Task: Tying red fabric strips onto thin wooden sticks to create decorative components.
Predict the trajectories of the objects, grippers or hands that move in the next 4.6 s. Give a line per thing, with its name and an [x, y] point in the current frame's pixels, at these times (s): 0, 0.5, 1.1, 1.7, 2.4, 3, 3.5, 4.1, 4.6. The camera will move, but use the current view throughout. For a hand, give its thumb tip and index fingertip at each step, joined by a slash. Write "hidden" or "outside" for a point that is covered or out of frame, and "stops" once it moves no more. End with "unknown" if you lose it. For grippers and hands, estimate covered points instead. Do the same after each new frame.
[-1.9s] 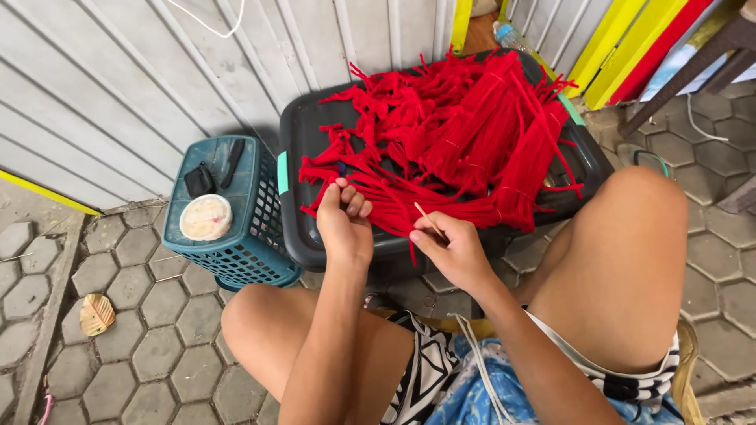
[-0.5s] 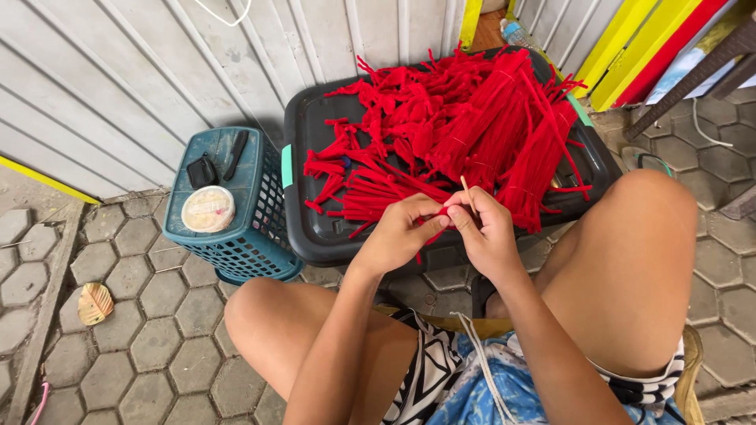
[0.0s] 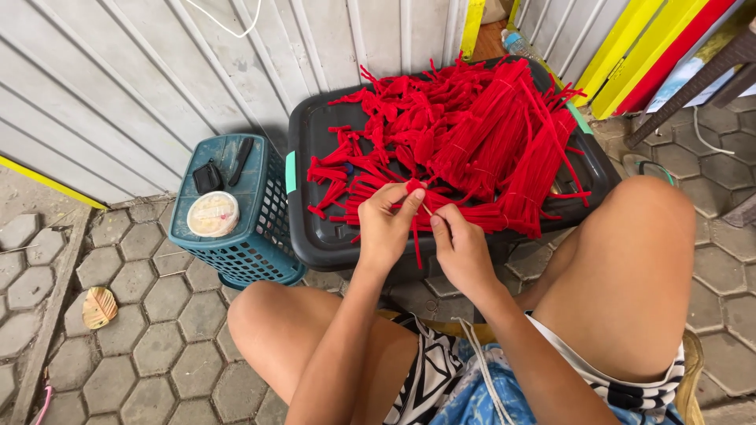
thin wooden stick: [432, 217] [453, 205] [463, 203] [484, 194] [430, 222] [572, 188] [454, 208] [462, 197] [471, 227]
red fuzzy strips: [417, 202] [470, 225] [433, 199] [468, 223] [406, 215] [429, 197] [431, 189] [436, 194] [417, 189]
left hand: [421, 191]/[422, 185] [462, 230]/[468, 231] [426, 192]/[430, 183] [468, 218]/[459, 222] [396, 206]/[390, 202] [433, 199]/[431, 188] [434, 195]/[432, 185] [432, 195]/[432, 186] [401, 182]/[404, 177]
right hand: [436, 218]/[433, 227] [456, 221]/[450, 217] [450, 207]/[445, 207] [469, 200]/[467, 221] [426, 232]/[428, 230] [548, 185]/[542, 173] [444, 213]/[445, 222] [450, 213]/[459, 229] [444, 217]/[442, 196]

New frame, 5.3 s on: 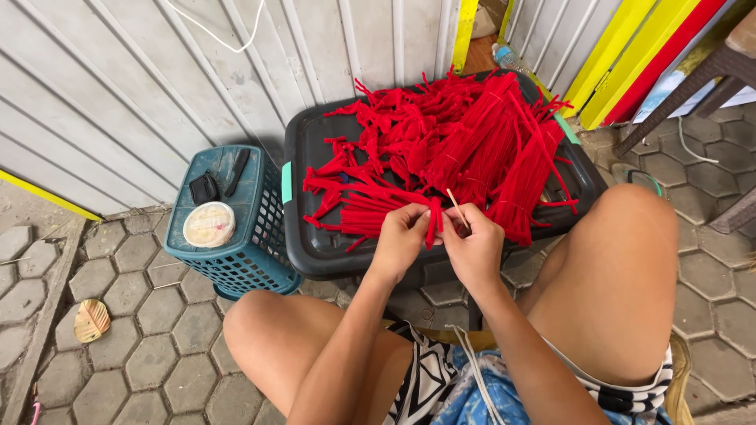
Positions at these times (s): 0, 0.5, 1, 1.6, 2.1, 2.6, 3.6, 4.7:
thin wooden stick: [459, 213] [448, 218] [463, 219] [533, 200] [540, 188] [506, 198] [622, 193] [443, 261]
red fuzzy strips: [433, 217] [428, 232] [420, 226] [450, 198] [467, 213] [468, 226] [509, 203] [426, 234]
left hand: [438, 212]/[447, 215] [433, 205]/[444, 223] [421, 205]/[433, 212] [398, 192]/[406, 203] [446, 226]/[446, 231] [438, 230]/[452, 221] [457, 222]/[454, 219] [422, 237]/[428, 235]
right hand: [440, 214]/[441, 216] [439, 214]/[431, 208] [443, 225]/[438, 217] [499, 187]/[502, 173] [502, 190]/[504, 177] [490, 214]/[484, 201] [582, 180]/[581, 186] [431, 232]/[430, 237]

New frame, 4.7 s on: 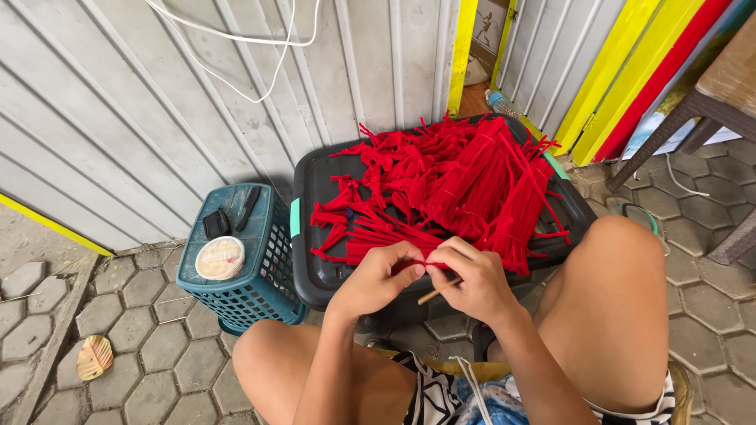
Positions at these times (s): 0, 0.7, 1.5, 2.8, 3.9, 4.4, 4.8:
thin wooden stick: [442, 288] [445, 265] [453, 252] [451, 250] [461, 244] stops
red fuzzy strips: [425, 263] [425, 256] [437, 258] [433, 254] [430, 237] [429, 231] [434, 245]
left hand: [422, 266]/[427, 264] [421, 249]/[431, 247] [435, 259]/[446, 256] [428, 260]/[425, 255] [418, 238]/[422, 237] [421, 249]/[443, 237] [426, 242]/[427, 240]
right hand: [430, 262]/[429, 266] [434, 257]/[432, 253] [446, 259]/[443, 253] [443, 254]/[440, 249] [437, 252]/[438, 245] [436, 256]/[436, 251] [433, 252]/[435, 239]

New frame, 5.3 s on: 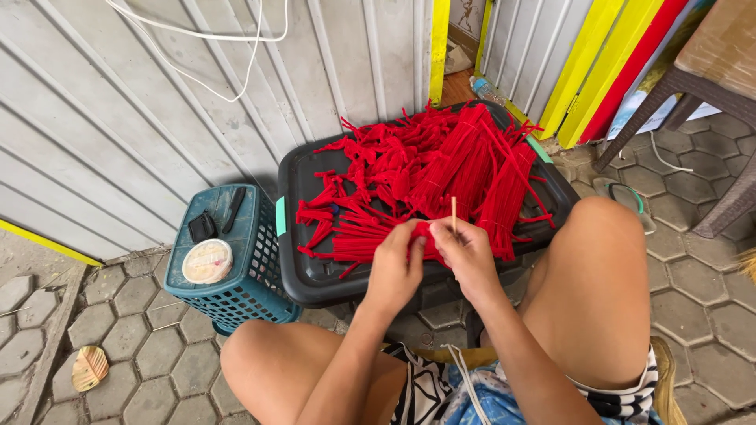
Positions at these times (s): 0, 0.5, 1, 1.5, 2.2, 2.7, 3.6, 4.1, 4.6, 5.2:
thin wooden stick: [455, 224] [506, 217] [466, 238] [460, 238] [371, 194] [439, 251] [445, 244] [436, 247] [425, 232] [426, 258]
red fuzzy strips: [424, 236] [419, 257] [422, 263] [429, 270] [384, 224] [432, 245] [440, 257] [435, 255] [420, 252] [418, 261]
left hand: [421, 239]/[424, 221] [399, 226]/[400, 220] [423, 238]/[422, 230] [432, 246]/[429, 239] [362, 215]/[365, 210] [418, 256]/[423, 262] [418, 253]/[424, 254] [410, 257]/[416, 252] [399, 248]/[411, 240] [404, 260]/[420, 254]
right hand: [434, 225]/[425, 226] [520, 191]/[486, 194] [432, 248]/[426, 242] [469, 235]/[463, 240] [420, 246]/[410, 250] [448, 231]/[449, 231] [458, 273]/[463, 277] [453, 255]/[453, 256] [443, 260]/[437, 262] [437, 267]/[436, 269]

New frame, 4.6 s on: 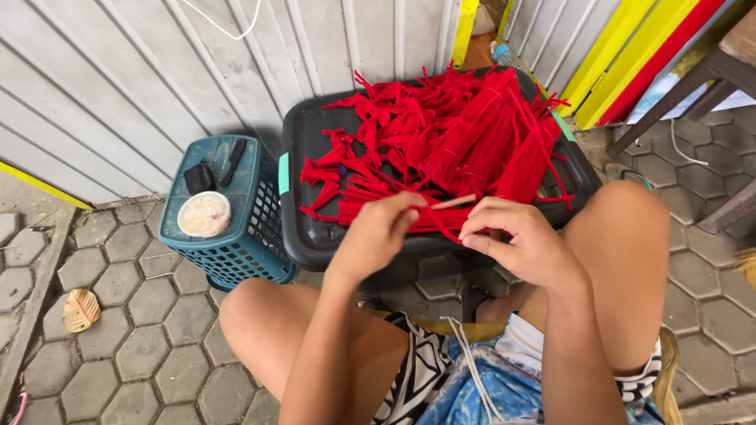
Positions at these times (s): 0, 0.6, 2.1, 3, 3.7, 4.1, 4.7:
thin wooden stick: [446, 204] [447, 232] [459, 254] [482, 240] [438, 190] [423, 191] [412, 187]
red fuzzy strips: [439, 224] [437, 234] [445, 251] [466, 256] [435, 207] [429, 216] [425, 211]
left hand: [417, 218]/[431, 211] [424, 232]/[441, 227] [423, 248]/[447, 246] [468, 249]/[481, 268] [436, 197]/[451, 195] [421, 195]/[431, 184] [414, 213]/[412, 195]
right hand: [464, 236]/[457, 237] [456, 242]/[455, 244] [456, 236]/[453, 236] [489, 232]/[480, 231] [427, 229]/[432, 193] [438, 212]/[428, 213] [441, 213]/[431, 205]

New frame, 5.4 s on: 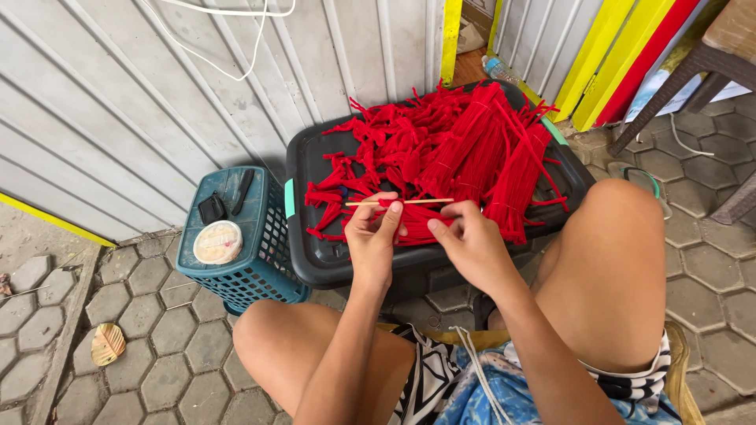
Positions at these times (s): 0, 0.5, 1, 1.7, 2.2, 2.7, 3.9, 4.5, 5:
thin wooden stick: [399, 202] [423, 222] [412, 218] [374, 202] [387, 206] [390, 207] [427, 213] [419, 214] [401, 210]
red fuzzy strips: [411, 214] [417, 230] [414, 230] [379, 218] [390, 222] [397, 224] [436, 222] [414, 228] [416, 228]
left hand: [399, 204]/[399, 199] [423, 225]/[426, 215] [418, 224]/[422, 216] [381, 205]/[383, 201] [390, 211]/[393, 208] [396, 209]/[400, 206] [426, 212]/[432, 211] [407, 204]/[413, 203] [417, 212]/[419, 208]
right hand: [432, 226]/[439, 216] [421, 243]/[412, 241] [425, 232]/[422, 238] [399, 235]/[393, 238] [404, 237]/[405, 247] [410, 236]/[406, 248] [443, 212]/[442, 217] [435, 229]/[422, 228] [444, 220]/[441, 229]

